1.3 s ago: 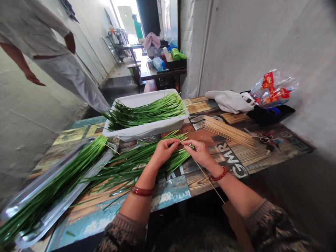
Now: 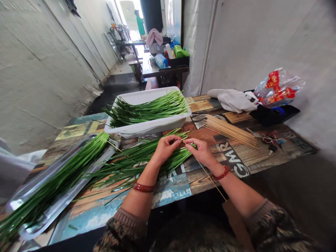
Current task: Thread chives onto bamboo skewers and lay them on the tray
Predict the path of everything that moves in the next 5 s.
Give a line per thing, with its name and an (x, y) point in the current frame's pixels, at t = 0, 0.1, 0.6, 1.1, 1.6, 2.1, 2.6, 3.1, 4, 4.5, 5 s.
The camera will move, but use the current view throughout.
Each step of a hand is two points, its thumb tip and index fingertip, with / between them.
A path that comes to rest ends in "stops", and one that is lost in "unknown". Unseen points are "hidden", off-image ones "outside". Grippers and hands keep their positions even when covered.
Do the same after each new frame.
left hand: (182, 141)/(182, 142) (182, 141)/(182, 143) (184, 140)/(183, 145) (184, 141)/(183, 144) (184, 142)/(183, 145) (184, 141)/(182, 144) (185, 142)/(183, 146) (186, 144)/(185, 147) (186, 146)/(186, 151) (185, 148)/(184, 148) (180, 141)/(181, 141)
right hand: (186, 145)/(183, 143) (187, 145)/(183, 142) (186, 145)/(183, 144) (186, 145)/(183, 144) (186, 145)/(183, 144) (187, 145)/(186, 137) (187, 145)/(185, 137) (186, 145)/(186, 140) (187, 143)/(188, 144) (193, 138)/(189, 144) (189, 142)/(189, 148)

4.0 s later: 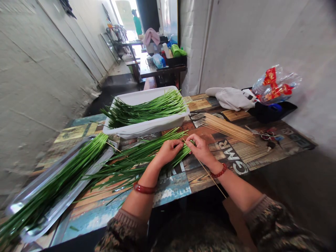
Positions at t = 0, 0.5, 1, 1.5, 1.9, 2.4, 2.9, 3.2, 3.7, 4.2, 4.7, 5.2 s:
left hand: (184, 145)/(185, 150) (184, 147)/(183, 147) (179, 140)/(179, 140) (176, 143)/(179, 142) (174, 141)/(175, 142) (178, 138)/(179, 139) (179, 140)/(182, 139) (181, 141)/(181, 141) (179, 138)/(180, 143) (181, 140)/(181, 144) stops
right hand: (186, 142)/(187, 143) (191, 137)/(188, 143) (187, 141)/(188, 147) stops

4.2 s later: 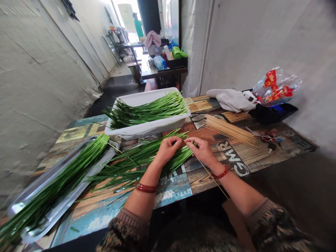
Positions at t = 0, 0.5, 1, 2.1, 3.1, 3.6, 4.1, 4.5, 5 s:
bamboo skewer: (207, 169) (206, 170) (206, 170) (206, 170) (203, 165) (202, 166) (205, 176) (206, 178) (205, 175)
left hand: (182, 142)/(182, 145) (183, 141)/(182, 145) (184, 142)/(184, 144) (185, 144)/(185, 145) (181, 141)/(181, 144) (184, 146)/(179, 150) (170, 136)/(171, 136) (174, 142)/(177, 141) (172, 140)/(173, 143)
right hand: (188, 144)/(184, 142) (187, 143)/(184, 143) (188, 144)/(185, 140) (187, 144)/(187, 137) (186, 146)/(187, 152) (188, 146)/(190, 153) (188, 145)/(189, 145) stops

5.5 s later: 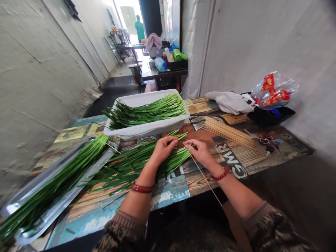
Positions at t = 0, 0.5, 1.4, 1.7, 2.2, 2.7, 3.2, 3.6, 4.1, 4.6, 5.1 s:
bamboo skewer: (203, 175) (202, 174) (202, 173) (202, 173) (203, 178) (203, 178) (201, 175) (203, 174) (199, 165) stops
bunch of green chives: (169, 162) (170, 162) (170, 162) (170, 162) (170, 166) (169, 167) (168, 166) (171, 160) (164, 153) stops
left hand: (178, 141)/(179, 141) (180, 142)/(182, 143) (180, 143)/(183, 143) (180, 143)/(183, 145) (178, 144)/(180, 146) (177, 144)/(179, 148) (178, 145)/(179, 148) (181, 145)/(183, 147) (172, 138)/(174, 142) (177, 141)/(175, 147) (180, 143)/(179, 147)
right hand: (186, 146)/(184, 144) (187, 145)/(183, 143) (187, 144)/(183, 143) (187, 144)/(183, 144) (186, 145)/(184, 138) (185, 146)/(182, 141) (184, 145)/(182, 142) (192, 139)/(186, 138) (185, 145)/(184, 150) (184, 148)/(184, 152) (185, 148)/(186, 153)

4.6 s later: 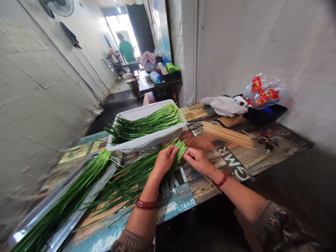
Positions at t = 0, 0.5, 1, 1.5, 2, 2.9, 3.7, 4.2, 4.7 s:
bamboo skewer: (202, 172) (202, 172) (205, 170) (206, 174) (206, 182) (206, 188) (206, 179) stops
bunch of green chives: (167, 164) (167, 164) (170, 165) (171, 166) (173, 176) (173, 174) stops
left hand: (177, 149)/(176, 156) (180, 151)/(180, 155) (185, 150)/(181, 157) (187, 152)/(182, 160) unknown
right hand: (185, 155)/(185, 160) (185, 156)/(187, 161) (187, 156)/(190, 161) (186, 154)/(189, 159) (185, 155)/(190, 161) (186, 157)/(186, 159) (186, 152)/(183, 151) stops

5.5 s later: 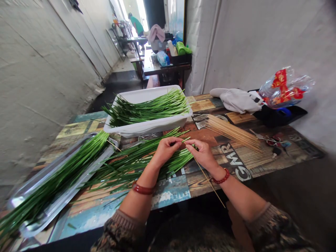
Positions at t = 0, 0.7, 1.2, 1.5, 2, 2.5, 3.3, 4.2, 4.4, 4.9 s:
bamboo skewer: (205, 175) (205, 174) (205, 174) (205, 174) (206, 175) (207, 174) (203, 163) (203, 167) (203, 173) (201, 179)
bunch of green chives: (171, 164) (171, 163) (171, 163) (172, 163) (174, 161) (172, 162) (167, 154) (169, 157) (168, 162) (169, 165)
left hand: (184, 143)/(185, 143) (183, 144)/(183, 145) (184, 145)/(184, 147) (184, 145)/(183, 148) (187, 147)/(188, 149) (184, 146)/(184, 149) (178, 138)/(176, 143) (184, 142)/(180, 150) (186, 146)/(182, 154) (174, 140)/(178, 139)
right hand: (187, 146)/(184, 144) (187, 146)/(188, 133) (186, 146)/(187, 137) (186, 146)/(188, 139) (198, 137)/(191, 136) (190, 142)/(189, 145) (187, 148)/(187, 154) (187, 149)/(187, 156) (185, 150)/(187, 156) (187, 149)/(188, 154)

